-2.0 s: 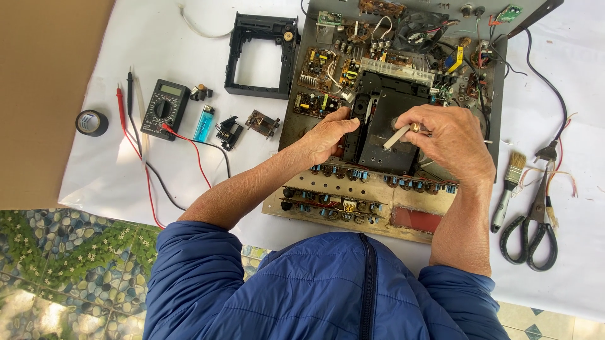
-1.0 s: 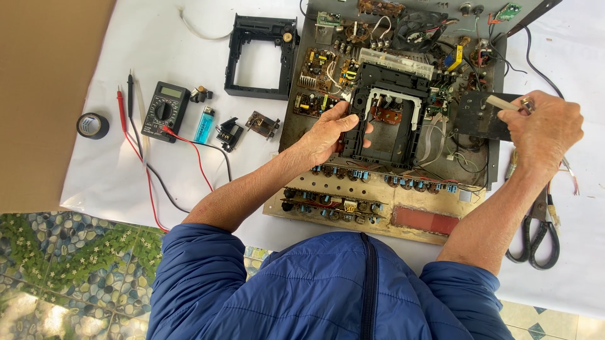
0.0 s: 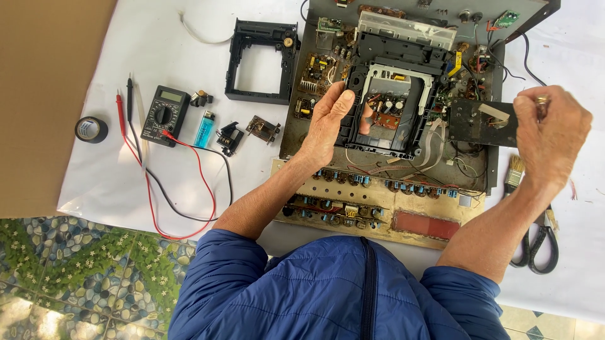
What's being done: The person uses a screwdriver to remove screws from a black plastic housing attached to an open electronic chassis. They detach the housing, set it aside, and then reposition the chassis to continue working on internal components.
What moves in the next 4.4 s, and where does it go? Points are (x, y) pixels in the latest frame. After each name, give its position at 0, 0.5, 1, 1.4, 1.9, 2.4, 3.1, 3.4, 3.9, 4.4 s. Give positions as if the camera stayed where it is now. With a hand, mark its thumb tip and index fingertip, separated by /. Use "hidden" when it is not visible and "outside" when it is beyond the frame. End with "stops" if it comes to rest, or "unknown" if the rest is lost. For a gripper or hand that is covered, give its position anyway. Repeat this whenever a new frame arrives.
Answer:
black plastic disc-drive housing with clear flap: (391, 94) (388, 91) (395, 97) (379, 98) (384, 96) (394, 104) (411, 116) (405, 111) (420, 120) (414, 113)
clear-handled tester screwdriver: (542, 104) (505, 112) (458, 117) (445, 117) (442, 117) (454, 124) (450, 128) (452, 125) (458, 138) (487, 137)
left hand: (349, 95)/(360, 93) (341, 89)/(350, 95) (343, 102)/(355, 105) (330, 108)/(344, 98) (330, 106)/(340, 85) (342, 111)/(353, 93) (361, 114)/(369, 106) (360, 110)/(369, 116) (371, 115)/(377, 118) (363, 116)/(367, 114)
right hand: (526, 96)/(522, 98) (497, 132)/(498, 112) (454, 145)/(461, 125) (437, 137)/(444, 123) (438, 140)/(457, 121) (440, 143)/(461, 133) (438, 146)/(456, 129) (449, 142)/(461, 125) (450, 150)/(465, 138) (509, 142)/(512, 133)

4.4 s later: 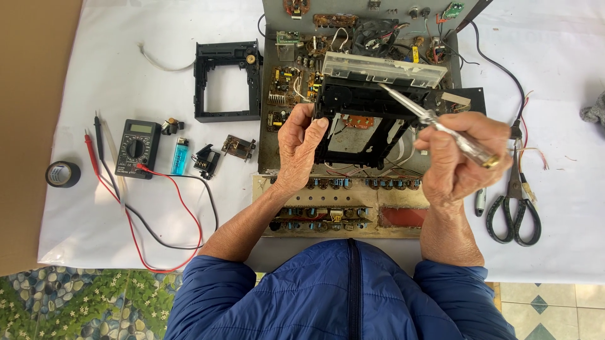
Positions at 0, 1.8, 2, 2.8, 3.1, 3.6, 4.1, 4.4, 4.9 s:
black plastic disc-drive housing with clear flap: (369, 110) (363, 103) (358, 101) (353, 102) (352, 98) (367, 107) stops
clear-handled tester screwdriver: (435, 123) (415, 244) hidden hidden hidden (497, 217) (486, 132) (468, 125) (447, 125)
left hand: (321, 120)/(325, 117) (314, 113)/(318, 109) (314, 109)/(317, 107) (306, 114)/(309, 108) (306, 113)/(310, 108) (318, 117)/(322, 115) stops
right hand: (454, 125)/(457, 116) (440, 251)/(480, 261) outside (451, 274)/(467, 265) (415, 311)/(410, 303) (516, 255)/(509, 226) (497, 149)/(506, 132) (479, 145)/(480, 122) (453, 145)/(459, 131)

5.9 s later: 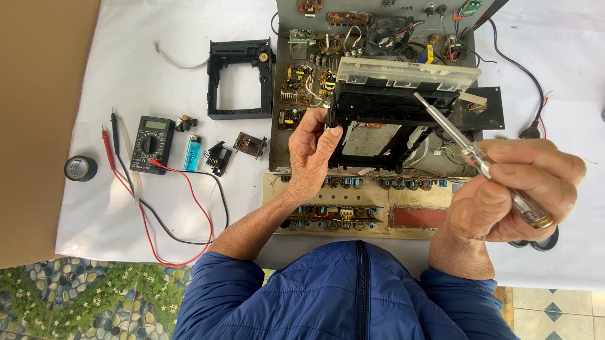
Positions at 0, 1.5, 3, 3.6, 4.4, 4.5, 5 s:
black plastic disc-drive housing with clear flap: (389, 117) (400, 125) stops
clear-handled tester screwdriver: (479, 159) (410, 151) (423, 158) (419, 158) (431, 158) (427, 160) (442, 158)
left hand: (337, 129)/(340, 128) (350, 138)/(352, 136) stops
right hand: (488, 188)/(492, 168) (415, 177)/(423, 163) (432, 182)/(439, 170) (420, 182)/(428, 172) (433, 182)/(441, 176) (431, 182)/(439, 176) (450, 180)/(455, 173)

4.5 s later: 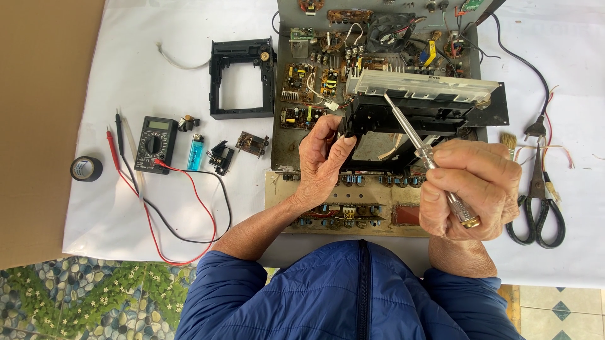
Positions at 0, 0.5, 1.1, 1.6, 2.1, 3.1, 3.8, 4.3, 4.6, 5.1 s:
clear-handled tester screwdriver: (428, 159) (443, 156) (450, 161) (455, 161) (455, 160) (462, 156) (476, 156) (485, 154) (509, 153) (486, 148)
right hand: (433, 181)/(440, 175) (451, 179)/(456, 172) (456, 185)/(463, 173) (462, 186)/(470, 174) (465, 185)/(470, 172) (472, 178)/(478, 170) (478, 181)/(485, 168) (492, 177)/(503, 162) (518, 181)/(520, 164) (497, 174)/(501, 158)

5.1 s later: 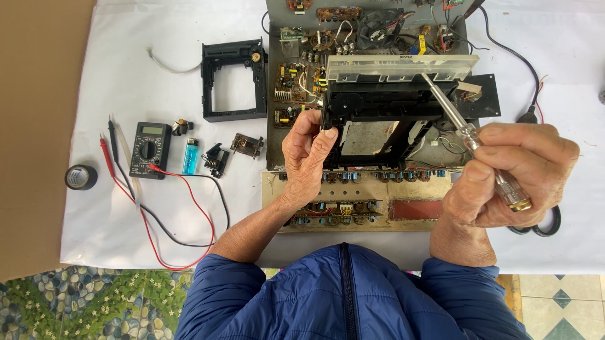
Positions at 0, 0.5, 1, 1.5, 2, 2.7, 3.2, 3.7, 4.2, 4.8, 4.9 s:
black plastic disc-drive housing with clear flap: (385, 112) (379, 110) (379, 110) (377, 112) (379, 109) (380, 107) (375, 104) (367, 96) (373, 98) (368, 97) (368, 96)
clear-handled tester screwdriver: (472, 140) (482, 145) (498, 142) (497, 142) (497, 140) (499, 137) (501, 144) (490, 143) (480, 134) (481, 141) (488, 155)
left hand: (329, 130)/(333, 125) (326, 130)/(329, 120) (325, 131)/(328, 122) (324, 131)/(327, 121) (325, 129)/(328, 121) (324, 127)/(327, 120) (319, 125)/(322, 117) (314, 119)/(315, 115) stops
right hand: (482, 165)/(487, 149) (497, 170)/(501, 155) (521, 163)/(529, 150) (516, 160)/(521, 148) (516, 161)/(523, 148) (511, 159)/(521, 143) (521, 169)/(527, 157) (499, 167)/(514, 148) (489, 145)/(494, 144) (497, 172)/(509, 155) (508, 185)/(512, 165)

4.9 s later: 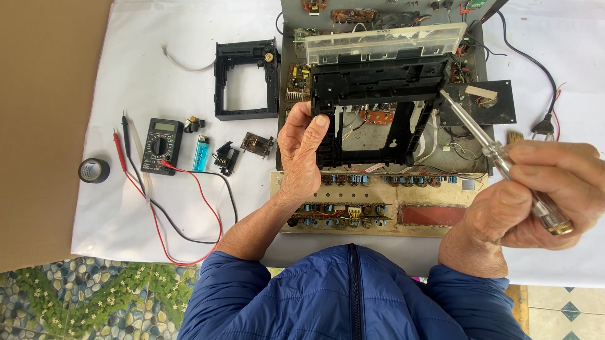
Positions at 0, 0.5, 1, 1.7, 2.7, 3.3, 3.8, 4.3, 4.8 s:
black plastic disc-drive housing with clear flap: (378, 97) (370, 93) (371, 95) (382, 104) (375, 96) (383, 98) (391, 103) stops
clear-handled tester screwdriver: (500, 160) (491, 158) (492, 158) (493, 168) (483, 166) (410, 158) (397, 156) (400, 156) (397, 160)
left hand: (322, 119)/(324, 111) (317, 117)/(317, 111) (318, 117)/(319, 113) (326, 121)/(328, 114) (321, 117)/(323, 109) (330, 119)/(330, 117) (336, 123)/(339, 116) stops
right hand: (520, 191)/(525, 171) (503, 180)/(513, 164) (487, 182)/(522, 170) (482, 188)/(520, 183) (481, 187)/(496, 190) (409, 173)/(417, 162) (396, 169)/(404, 157) stops

